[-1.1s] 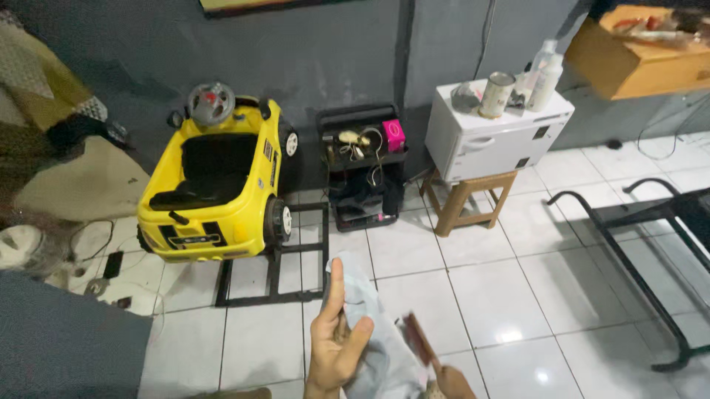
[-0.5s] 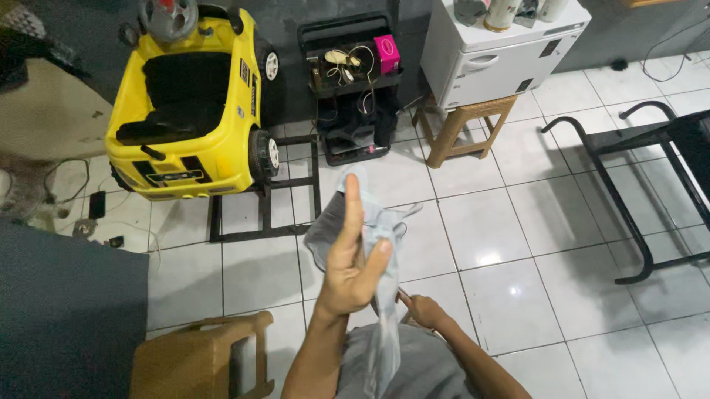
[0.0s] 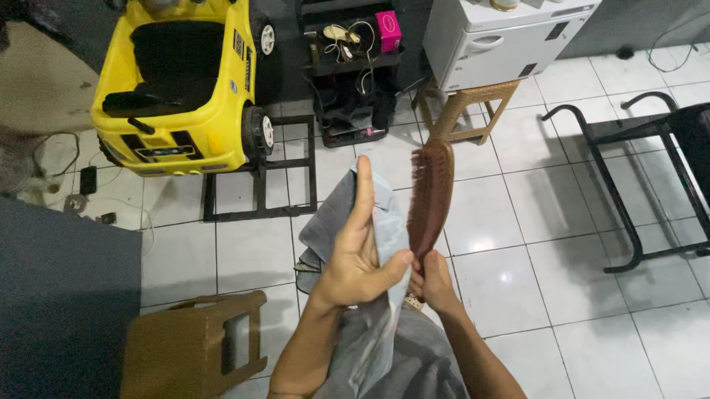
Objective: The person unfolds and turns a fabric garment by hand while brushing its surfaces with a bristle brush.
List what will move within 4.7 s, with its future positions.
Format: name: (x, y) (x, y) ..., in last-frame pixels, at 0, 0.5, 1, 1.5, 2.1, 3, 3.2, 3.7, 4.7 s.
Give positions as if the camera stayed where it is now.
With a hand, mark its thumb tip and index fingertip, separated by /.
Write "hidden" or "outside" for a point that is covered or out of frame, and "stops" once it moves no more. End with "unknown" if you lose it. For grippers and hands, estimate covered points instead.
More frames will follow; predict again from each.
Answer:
printed fabric garment: (372, 244) (326, 272) (377, 223) (352, 215) (314, 202) (368, 249) (368, 251) (371, 264) (372, 237)
wooden bristle brush: (430, 199) (410, 294) (463, 201) hidden hidden (472, 257) (442, 247) (432, 244) (456, 165)
left hand: (402, 254)/(356, 166) (322, 257)/(272, 158) (411, 224)/(348, 153) (348, 188)/(260, 146) (369, 183)/(281, 160) (386, 267)/(364, 234) (381, 276)/(374, 262) (380, 291)/(379, 286) (304, 211)/(310, 189)
right hand: (434, 251)/(414, 268) (410, 299)/(414, 300) (425, 260)/(412, 269) (387, 266)/(391, 259) (376, 262)/(370, 268) (398, 261)/(391, 274) (390, 269)/(387, 271) (392, 274)/(390, 280) (467, 212)/(473, 198)

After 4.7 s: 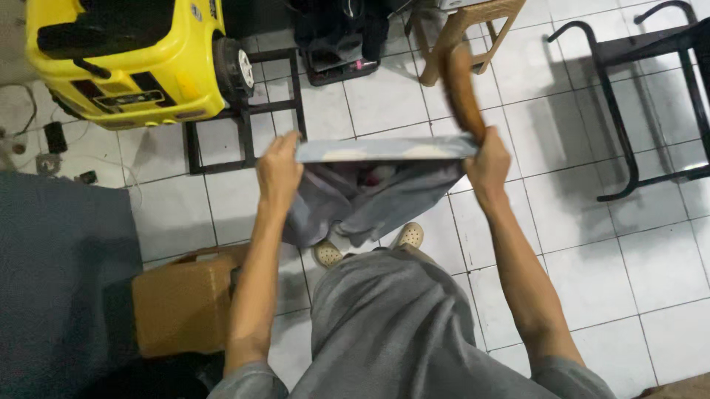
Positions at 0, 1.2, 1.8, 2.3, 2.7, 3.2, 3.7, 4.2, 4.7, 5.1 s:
printed fabric garment: (372, 183) (379, 163) (351, 218) (357, 226) (328, 219) (264, 229) (298, 236) (368, 235) (367, 215) (396, 175)
wooden bristle brush: (463, 94) (593, 211) (441, 161) (432, 172) (403, 152) (326, 205) (334, 198) (389, 159) (569, 107) (446, 79)
left hand: (295, 160)/(298, 133) (281, 179)/(244, 170) (297, 220)/(269, 201) (362, 266)/(341, 213) (307, 240)/(310, 220) (313, 247)/(315, 229) (349, 242)/(333, 229) (288, 272)/(269, 269) (357, 203)/(346, 200) (368, 208)/(385, 205)
right hand: (474, 147)/(481, 132) (478, 186)/(484, 169) (413, 213)/(410, 197) (387, 237)/(388, 231) (343, 230)/(360, 211) (314, 255)/(322, 228) (356, 245)/(342, 210) (440, 182)/(426, 167) (494, 173)/(503, 149) (459, 116)/(455, 95)

